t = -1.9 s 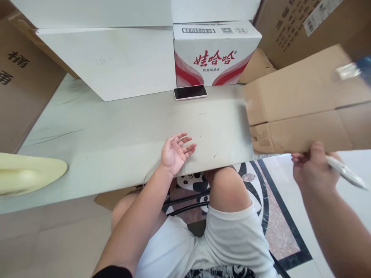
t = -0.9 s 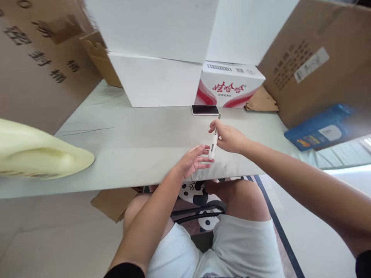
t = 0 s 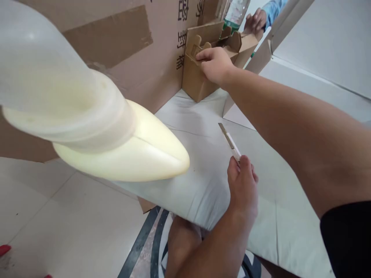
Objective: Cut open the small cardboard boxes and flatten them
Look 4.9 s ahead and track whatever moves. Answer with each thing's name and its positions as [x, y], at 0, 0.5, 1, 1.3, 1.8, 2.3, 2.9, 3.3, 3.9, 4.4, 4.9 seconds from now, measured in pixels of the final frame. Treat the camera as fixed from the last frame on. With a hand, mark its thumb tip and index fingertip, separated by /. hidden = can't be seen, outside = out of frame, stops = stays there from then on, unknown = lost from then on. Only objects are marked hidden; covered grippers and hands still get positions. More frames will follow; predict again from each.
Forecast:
white utility knife: [233, 148] outside outside outside outside outside outside outside outside outside outside
small taped cardboard box: [203, 66] [257, 140] outside outside outside [329, 250] [359, 239] [355, 223] [340, 223] [329, 224] [356, 251]
right hand: [205, 68]/[197, 65] [342, 203]/[330, 210] outside outside outside unknown

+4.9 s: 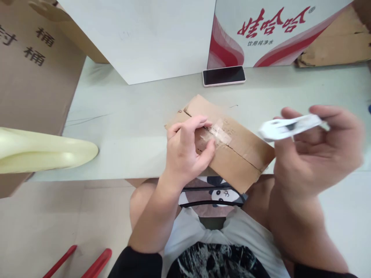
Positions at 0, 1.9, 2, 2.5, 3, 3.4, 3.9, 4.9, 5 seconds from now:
white utility knife: [293, 127] [308, 166] [304, 166] [294, 168] [309, 189] [299, 187] [297, 182] stops
small taped cardboard box: [221, 144] [238, 131] [224, 135] [234, 148] [233, 149] stops
left hand: [209, 142]/[210, 120] [209, 143]/[210, 123] [207, 147]/[206, 134] [221, 162]/[227, 153] [221, 164]/[227, 153] stops
right hand: [233, 147]/[237, 115] [275, 158]/[288, 148] unknown

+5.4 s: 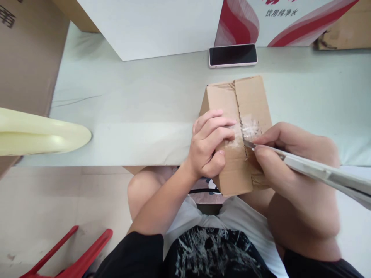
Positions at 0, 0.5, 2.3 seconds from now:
white utility knife: [313, 171] [335, 167] [283, 128]
small taped cardboard box: [239, 135] [241, 135] [218, 89]
left hand: [226, 152]/[235, 142] [226, 150]/[231, 140] [189, 132]/[183, 111]
right hand: [259, 151]/[255, 155] [282, 154]/[284, 164] [259, 114]/[288, 108]

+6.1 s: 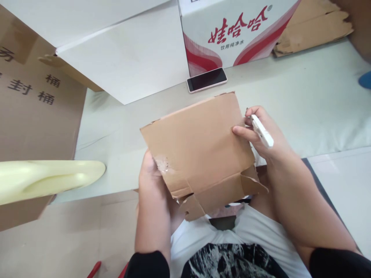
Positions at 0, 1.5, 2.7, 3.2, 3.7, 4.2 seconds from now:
white utility knife: [261, 130] [264, 129] [339, 159] outside [235, 95] [124, 113]
small taped cardboard box: [202, 154] [181, 124] [228, 93] outside [301, 41] [301, 41]
left hand: [162, 136]/[172, 139] [142, 132]/[143, 128] [122, 142]/[128, 138] [132, 140]/[133, 141] [129, 141]/[130, 143] [110, 157]/[113, 160]
right hand: [232, 131]/[247, 118] [232, 125]/[239, 122] [266, 137]/[273, 139] outside unknown

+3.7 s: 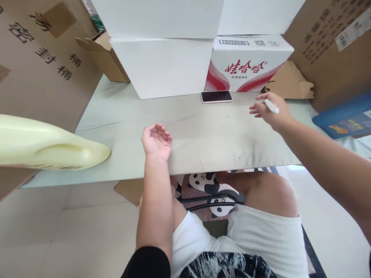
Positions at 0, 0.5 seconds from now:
white utility knife: [249, 105] [156, 101]
left hand: [155, 125]/[157, 126] [135, 135]/[137, 139]

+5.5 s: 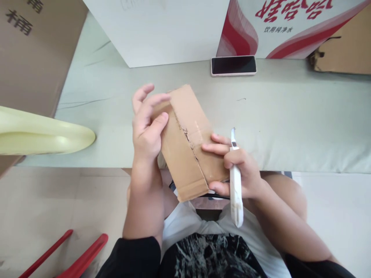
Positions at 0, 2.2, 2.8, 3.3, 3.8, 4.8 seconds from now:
white utility knife: [235, 185] [285, 166] [268, 152] [347, 145] [334, 152] [316, 162]
small taped cardboard box: [188, 143] [230, 125] [224, 128] [248, 139] [239, 139] [239, 139]
left hand: [170, 112]/[160, 99] [186, 120]/[189, 136] [209, 139]/[213, 115] [229, 159]/[246, 138] [225, 161]/[239, 139] [225, 160]/[239, 140]
right hand: [206, 191]/[223, 173] [262, 146]/[264, 132] [243, 135]/[256, 128] outside/[319, 117] unknown

